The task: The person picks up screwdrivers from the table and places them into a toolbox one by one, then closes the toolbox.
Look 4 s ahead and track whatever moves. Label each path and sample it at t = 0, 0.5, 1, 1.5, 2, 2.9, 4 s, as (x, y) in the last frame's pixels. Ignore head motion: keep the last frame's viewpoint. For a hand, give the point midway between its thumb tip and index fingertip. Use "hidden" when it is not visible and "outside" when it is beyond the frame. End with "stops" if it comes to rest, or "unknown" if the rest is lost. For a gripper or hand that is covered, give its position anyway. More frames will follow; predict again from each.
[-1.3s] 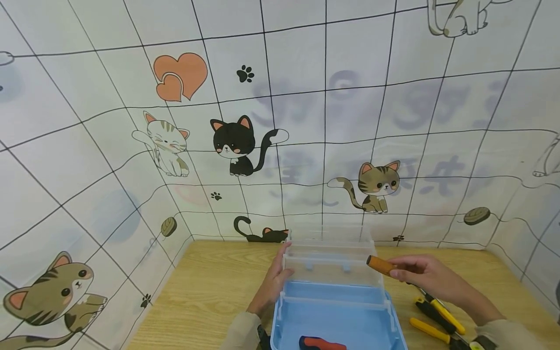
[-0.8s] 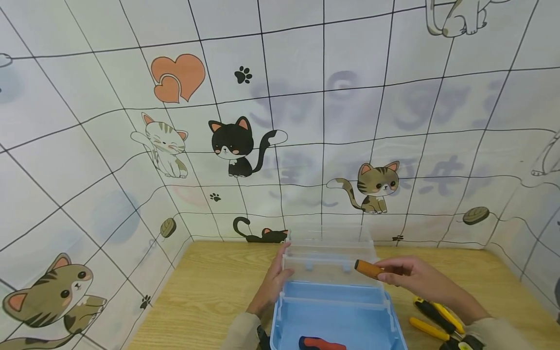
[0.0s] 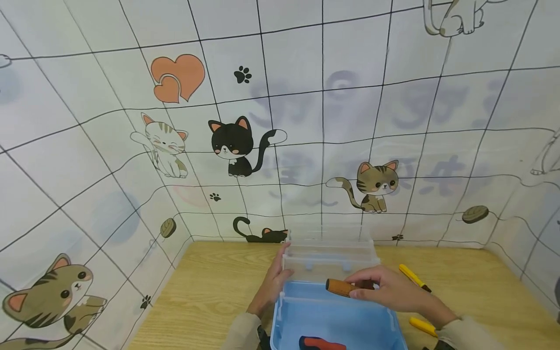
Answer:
orange-handled screwdriver: (347, 289) (331, 303) (320, 310) (317, 318) (314, 333) (318, 343) (320, 348)
right hand: (353, 289) (336, 302) (326, 310) (323, 318) (320, 334) (324, 344) outside

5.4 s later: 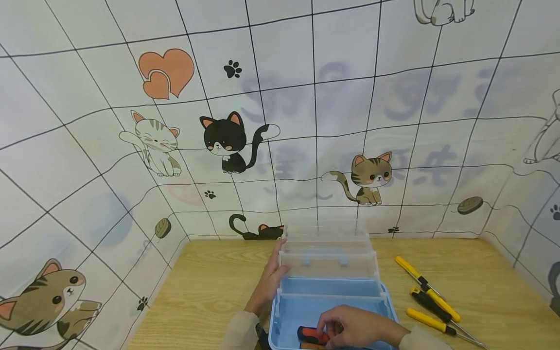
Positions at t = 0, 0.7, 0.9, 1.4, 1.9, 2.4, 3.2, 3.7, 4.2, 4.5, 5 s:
right hand: (327, 342) (329, 337) (330, 336) (333, 330) (336, 324) (344, 313) (375, 285) (402, 270) (424, 268) (433, 272) (439, 279)

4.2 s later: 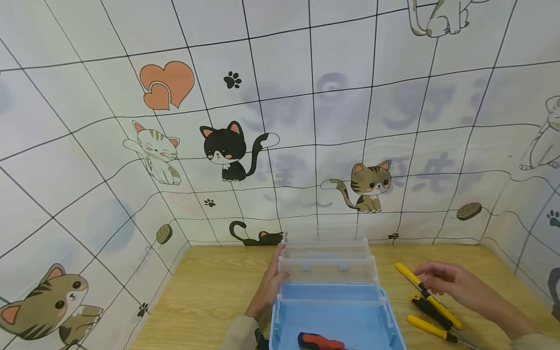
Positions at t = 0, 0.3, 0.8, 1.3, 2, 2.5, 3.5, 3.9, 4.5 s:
black screwdriver with yellow cap: (434, 314) (434, 314) (434, 314) (434, 314) (433, 312) (426, 313) (424, 309) (424, 308) (421, 305)
right hand: (423, 276) (432, 279) (438, 286) (437, 299) (436, 303) (427, 310) (426, 309) (426, 307) (425, 304)

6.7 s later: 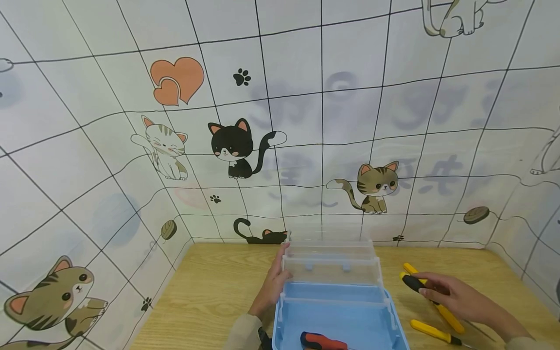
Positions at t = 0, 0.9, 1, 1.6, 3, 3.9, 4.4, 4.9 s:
black screwdriver with yellow cap: (418, 286) (413, 281) (411, 281) (403, 279) (370, 283) (346, 290) (336, 294) (325, 305)
right hand: (419, 285) (414, 278) (412, 279) (405, 276) (373, 281) (348, 290) (337, 295) (324, 304)

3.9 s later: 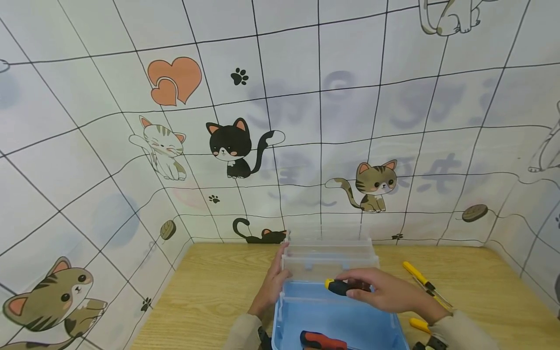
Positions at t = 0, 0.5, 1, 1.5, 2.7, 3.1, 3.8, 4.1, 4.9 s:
black screwdriver with yellow cap: (345, 289) (335, 293) (324, 304) (315, 315) (317, 338) (317, 340) (317, 344) stops
right hand: (347, 288) (336, 293) (323, 303) (316, 315) (316, 335) (317, 340) (319, 340) stops

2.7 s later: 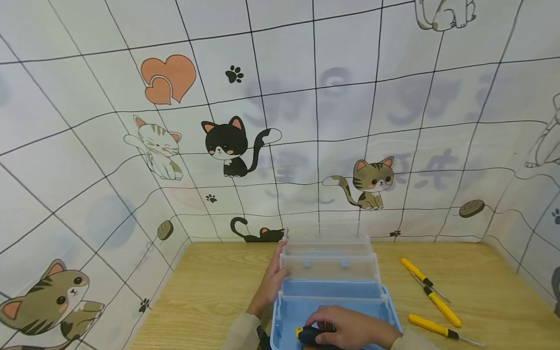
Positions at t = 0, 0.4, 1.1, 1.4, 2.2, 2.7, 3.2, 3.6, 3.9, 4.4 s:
right hand: (315, 334) (316, 338) (318, 338) (322, 338) (321, 339) (321, 338) (318, 337) (318, 333) (320, 331) (325, 322)

